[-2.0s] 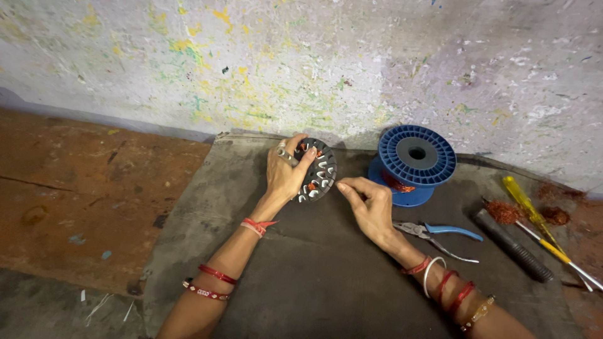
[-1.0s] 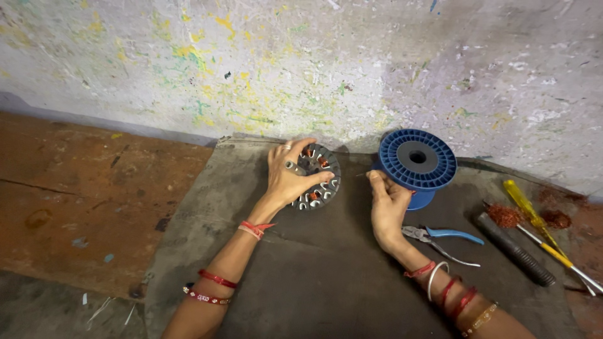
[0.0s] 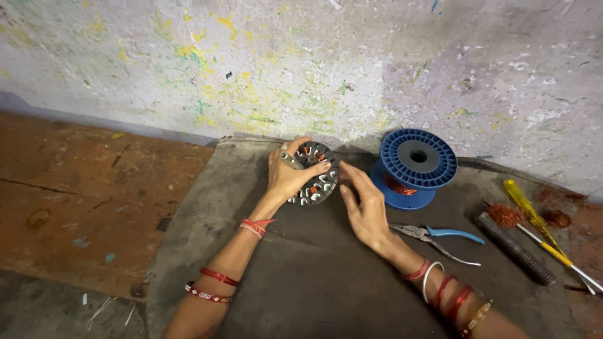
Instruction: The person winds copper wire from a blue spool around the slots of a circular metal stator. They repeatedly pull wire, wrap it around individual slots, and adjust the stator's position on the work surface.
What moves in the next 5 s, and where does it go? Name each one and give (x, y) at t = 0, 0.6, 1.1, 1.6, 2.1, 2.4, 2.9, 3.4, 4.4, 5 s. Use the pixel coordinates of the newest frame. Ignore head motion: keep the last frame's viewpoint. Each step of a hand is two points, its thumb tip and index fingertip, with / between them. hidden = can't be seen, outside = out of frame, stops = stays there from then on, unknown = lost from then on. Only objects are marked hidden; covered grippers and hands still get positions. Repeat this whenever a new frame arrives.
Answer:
thin copper wire strand: (339, 167) (348, 175) (362, 172) (355, 176) (346, 180) (341, 182) (350, 177) hidden hidden (341, 185)
right hand: (343, 187)/(342, 163) (357, 176)/(356, 176) (378, 171)/(370, 182) (361, 188)/(362, 164) (344, 203)/(334, 186) (345, 188)/(346, 177) (358, 179)/(357, 178) (377, 174)/(370, 178) (350, 188)/(361, 162) (346, 189)/(346, 185)

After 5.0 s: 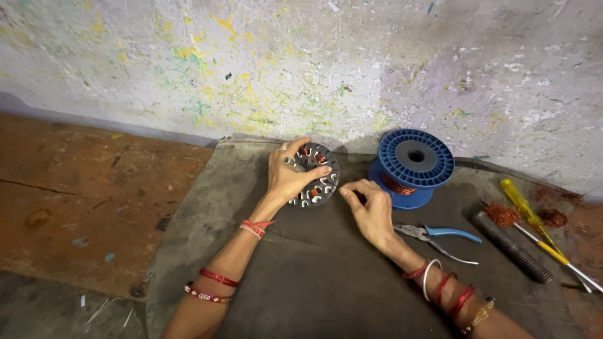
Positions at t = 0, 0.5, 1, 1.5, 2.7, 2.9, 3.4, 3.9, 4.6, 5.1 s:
thin copper wire strand: (339, 187) (339, 190) (353, 181) (344, 184) (339, 194) (353, 180) (340, 196) (346, 179) (360, 178) (350, 187)
left hand: (328, 172)/(308, 142) (329, 174)/(309, 142) (334, 181)/(317, 144) (332, 175)/(320, 144) (326, 168)/(310, 142) (327, 170)/(311, 142) (329, 173)/(314, 142) (331, 176)/(315, 143) (328, 172)/(310, 142) (332, 179)/(316, 143)
right hand: (344, 191)/(345, 187) (344, 191)/(345, 191) (369, 183)/(363, 188) (349, 191)/(347, 179) (346, 197)/(346, 195) (363, 181)/(361, 181) (343, 200)/(340, 201) (352, 184)/(354, 180) (370, 179)/(371, 180) (359, 186)/(358, 189)

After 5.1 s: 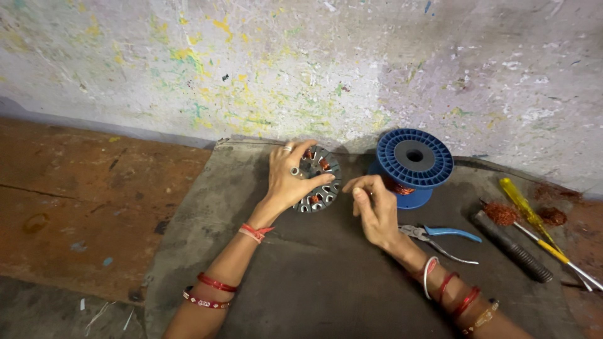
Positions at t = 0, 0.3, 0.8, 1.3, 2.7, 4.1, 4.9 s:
thin copper wire strand: (349, 187) (346, 187) (344, 183) (339, 194) (361, 173) (350, 177) (346, 180)
right hand: (358, 186)/(357, 190) (351, 189)/(351, 189) (347, 188)/(349, 183) (344, 198)/(348, 198) (379, 171)/(375, 176) (360, 180)/(361, 178) (352, 181)/(355, 183)

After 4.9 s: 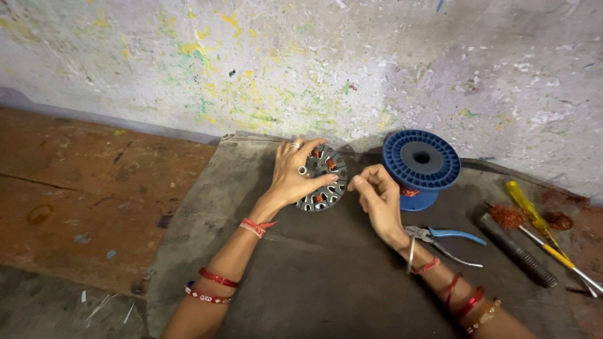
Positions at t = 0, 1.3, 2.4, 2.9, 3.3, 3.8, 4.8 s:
thin copper wire strand: (351, 178) (339, 191) (336, 196) (347, 187) (348, 185) (347, 185) (357, 179)
left hand: (334, 181)/(325, 143) (326, 165)/(312, 140) (326, 165)/(312, 140) (327, 165)/(313, 140) (327, 166)/(313, 140) (326, 164)/(312, 139) (336, 179)/(326, 143)
right hand: (357, 180)/(359, 181) (344, 198)/(344, 186) (337, 203)/(343, 188) (352, 189)/(354, 188) (353, 186)/(353, 186) (350, 186)/(353, 186) (366, 175)/(360, 179)

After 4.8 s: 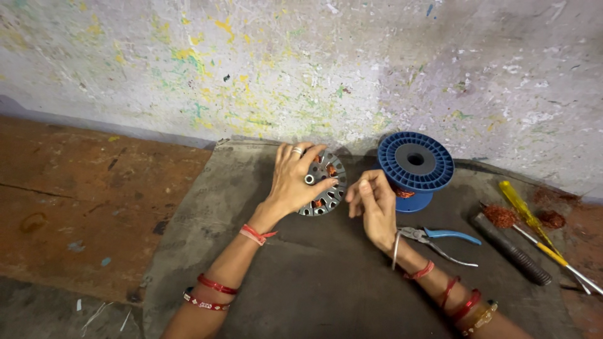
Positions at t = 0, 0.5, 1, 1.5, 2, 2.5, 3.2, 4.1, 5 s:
round slotted metal stator: (316, 183) (315, 181) (315, 182) (312, 181) (313, 180) (313, 180) (311, 178) (311, 178) (301, 175)
thin copper wire strand: (355, 182) (346, 186) (347, 186) (343, 203) (353, 183) (359, 185) (352, 187) (343, 196) (343, 197)
left hand: (334, 182)/(323, 146) (330, 176)/(321, 146) (329, 177)/(321, 146) (324, 174)/(316, 145) (325, 173)/(317, 144) (323, 174)/(317, 146) (318, 165)/(311, 144) (319, 167)/(312, 143) (318, 166)/(292, 137)
right hand: (364, 178)/(358, 182) (348, 190)/(349, 184) (351, 188)/(356, 190) (346, 206)/(364, 212) (359, 185)/(376, 199) (372, 186)/(384, 199) (359, 188)/(373, 204) (348, 199)/(349, 196) (347, 200)/(355, 204)

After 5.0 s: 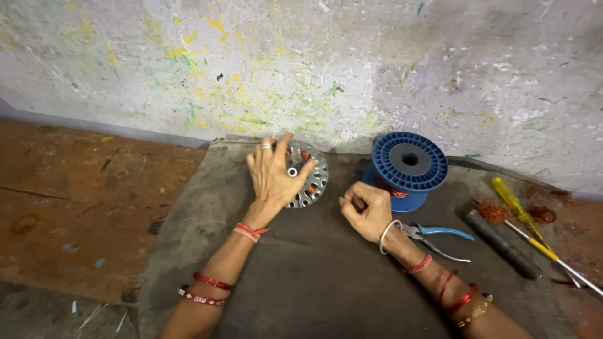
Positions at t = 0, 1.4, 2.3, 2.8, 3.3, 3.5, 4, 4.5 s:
thin copper wire strand: (339, 196) (343, 199) (365, 204) (357, 184) (353, 189) (357, 195) (363, 200) (364, 201)
left hand: (314, 165)/(289, 136) (297, 151)/(270, 137) (357, 202)/(361, 208) (342, 185)/(341, 186) (341, 190)/(340, 189) (341, 195)/(340, 195) (348, 203)/(347, 204) (351, 206)/(351, 211)
right hand: (344, 199)/(352, 202) (348, 200)/(358, 208) (313, 255)/(310, 242) (331, 236)/(328, 221) (395, 161)/(409, 160) (371, 164)/(405, 141) (393, 179)/(398, 131) (400, 195)/(384, 141)

